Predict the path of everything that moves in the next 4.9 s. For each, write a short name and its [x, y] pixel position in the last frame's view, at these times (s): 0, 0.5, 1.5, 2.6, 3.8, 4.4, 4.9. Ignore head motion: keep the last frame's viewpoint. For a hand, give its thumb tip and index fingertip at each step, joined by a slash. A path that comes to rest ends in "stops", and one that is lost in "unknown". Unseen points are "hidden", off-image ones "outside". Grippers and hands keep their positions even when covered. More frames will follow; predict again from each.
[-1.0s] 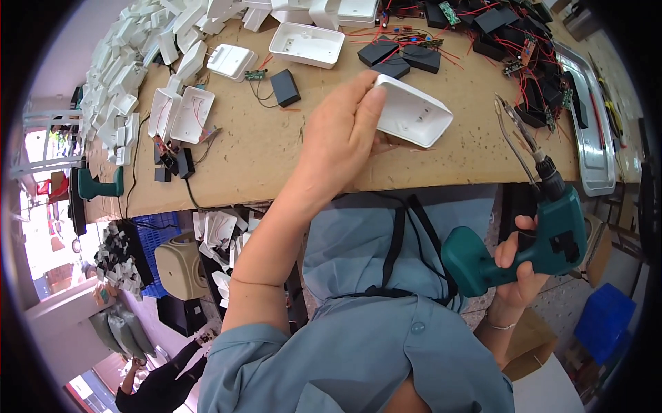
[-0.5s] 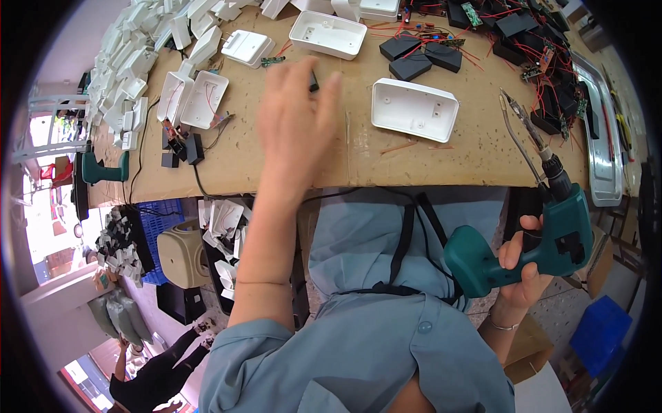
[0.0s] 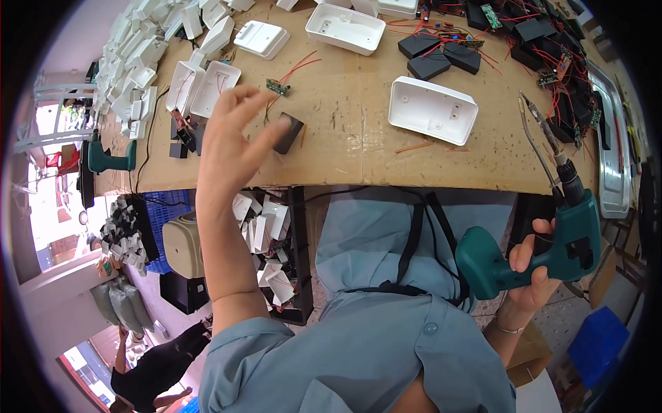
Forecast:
green cordless soldering gun: [566, 237] [561, 230] [508, 161] [520, 160] [528, 258] [522, 241] [522, 234]
white plastic case shell: [432, 110] [432, 110] [432, 110] [432, 110] [449, 108] stops
small black battery box: [287, 133] [287, 133] [316, 151] [317, 157] [334, 158] stops
green circuit board with red wires: [278, 87] [302, 65] [440, 143] [428, 136] [449, 113] stops
left hand: [280, 117]/[270, 94] [298, 67]/[292, 68] [422, 147]/[426, 136] [426, 134]/[428, 129] [438, 117]/[436, 113] [457, 121]/[452, 117] [448, 115]/[444, 112]
right hand: [541, 273]/[555, 214] [537, 271]/[548, 204] [509, 187]/[484, 130] [526, 171]/[502, 125] [485, 283]/[518, 237] [478, 272]/[509, 227] [477, 267]/[504, 228]

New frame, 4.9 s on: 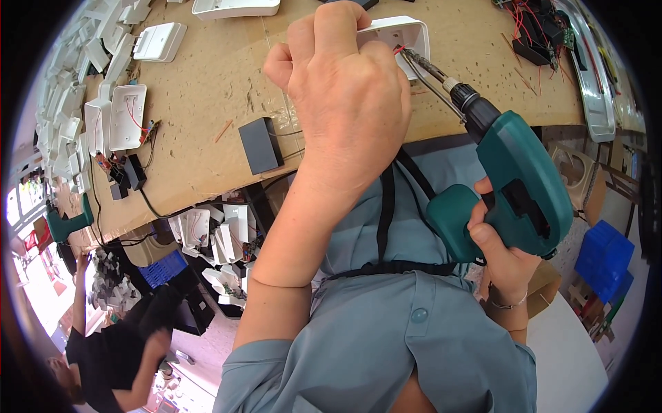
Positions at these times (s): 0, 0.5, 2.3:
right hand: [471, 228]/[494, 176] [471, 235]/[489, 190] [473, 236]/[500, 176]

